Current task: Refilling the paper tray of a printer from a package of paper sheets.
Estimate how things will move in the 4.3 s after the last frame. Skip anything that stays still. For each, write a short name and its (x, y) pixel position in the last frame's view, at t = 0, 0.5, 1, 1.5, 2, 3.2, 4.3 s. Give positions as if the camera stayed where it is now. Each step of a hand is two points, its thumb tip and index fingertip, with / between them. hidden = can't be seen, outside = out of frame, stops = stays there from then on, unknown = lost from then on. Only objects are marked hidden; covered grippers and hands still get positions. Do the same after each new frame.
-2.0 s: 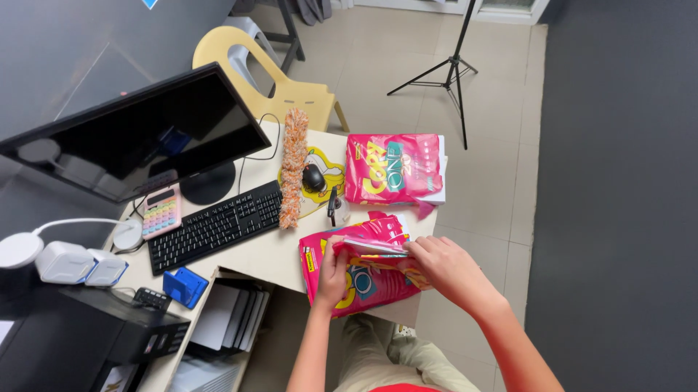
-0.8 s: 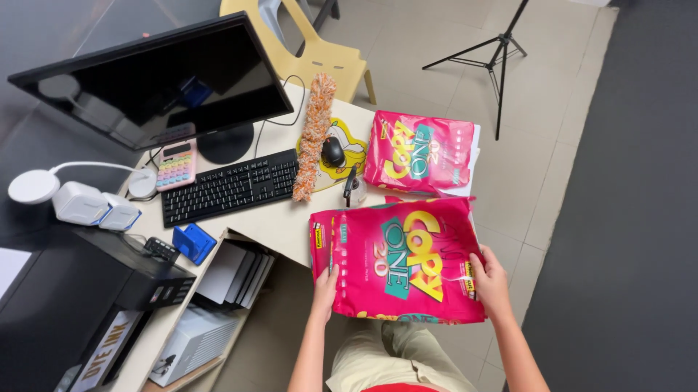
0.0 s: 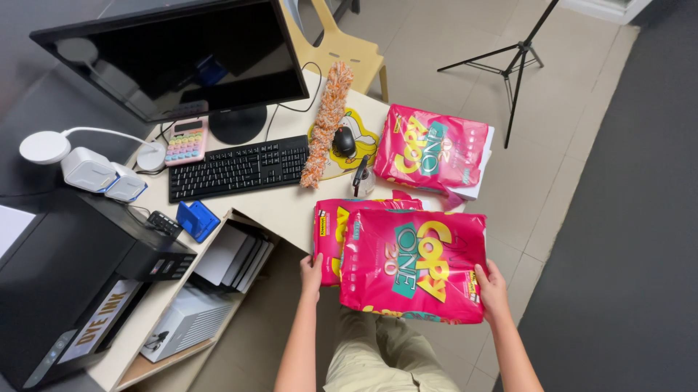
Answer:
pink Copy One paper pack with teal label: (414, 265) (429, 278) (407, 262) (385, 270) (375, 285) stops
pink Copy One paper pack with blue label: (330, 240) (343, 249) (316, 278) (241, 307) (328, 285) (393, 244) (383, 240)
left hand: (319, 253)/(314, 254) (336, 265)/(338, 264) (298, 285)/(299, 277) (229, 321)/(225, 308) (289, 302)/(288, 285) (377, 249)/(335, 203) (366, 241)/(345, 209)
right hand: (477, 264)/(473, 257) (492, 278)/(489, 271) (464, 256)/(460, 251) (441, 253)/(441, 250) (386, 265)/(366, 274) (398, 253)/(405, 225) (426, 265)/(430, 243)

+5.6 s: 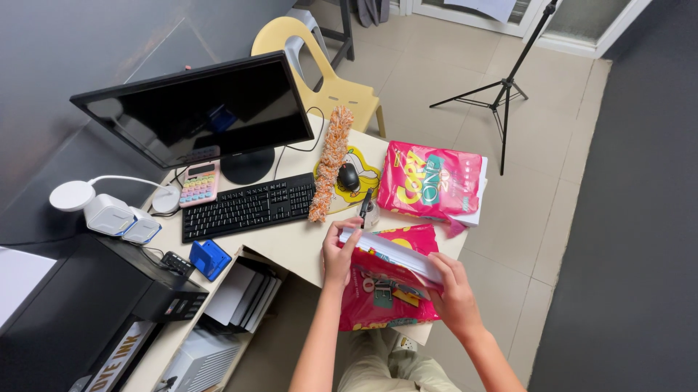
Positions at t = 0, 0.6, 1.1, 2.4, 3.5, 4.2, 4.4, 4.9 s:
pink Copy One paper pack with blue label: (393, 267) (399, 252) (386, 259) (383, 283) (379, 287) (386, 299) stops
left hand: (359, 232)/(355, 227) (371, 219)/(369, 204) (320, 230)/(327, 219) (337, 273)/(332, 273) (334, 287)/(315, 279) (403, 246)/(400, 233) (409, 226)/(400, 208) (412, 213)/(388, 196)
right hand: (426, 284)/(431, 256) (424, 272)/(436, 229) (399, 275)/(406, 245) (424, 268)/(427, 261) (421, 270)/(430, 263) (439, 253)/(453, 243) (457, 238)/(469, 239) (469, 234)/(467, 238)

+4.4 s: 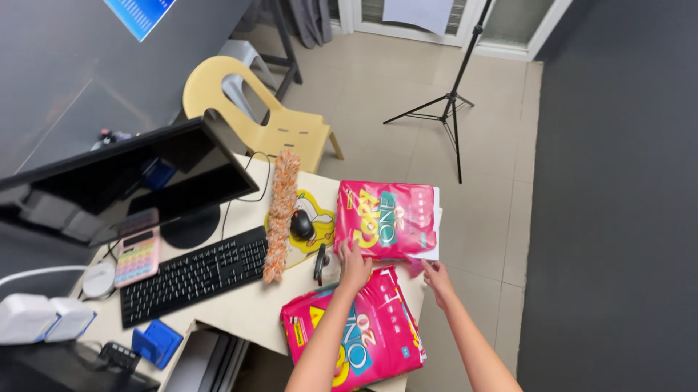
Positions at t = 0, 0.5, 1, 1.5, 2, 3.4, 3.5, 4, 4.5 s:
pink Copy One paper pack marked SHORT: (387, 220) (400, 219) (408, 217) (412, 199) (413, 216) outside outside outside (334, 373)
left hand: (370, 259)/(359, 241) (373, 243)/(346, 227) (377, 253)/(357, 237) (384, 250)/(371, 242) (380, 231)/(376, 202) (384, 350)/(368, 312) (378, 356)/(362, 318) (361, 316)/(354, 296) (298, 366)/(274, 359)
right hand: (421, 262)/(434, 259) (432, 254)/(431, 257) (434, 238)/(454, 253) (430, 219)/(443, 208) (431, 256)/(435, 238) outside/(455, 386) outside/(441, 390) (406, 359)/(408, 348) (403, 356)/(399, 352)

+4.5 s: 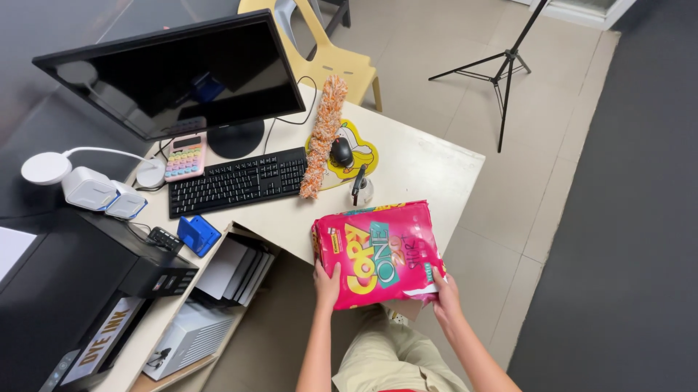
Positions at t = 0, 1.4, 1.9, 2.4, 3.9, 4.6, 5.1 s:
pink Copy One paper pack marked SHORT: (377, 255) (381, 258) (386, 272) (384, 269) (395, 297) (373, 344) outside
left hand: (338, 264)/(317, 257) (334, 268)/(323, 274) (337, 267)/(323, 270) (344, 289)/(340, 289) (383, 334)/(390, 330) (355, 384)/(363, 381) outside
right hand: (436, 268)/(432, 266) (420, 269)/(439, 259) (422, 291)/(428, 300) (417, 247)/(442, 222) (418, 280)/(436, 275) (402, 322)/(416, 323) outside

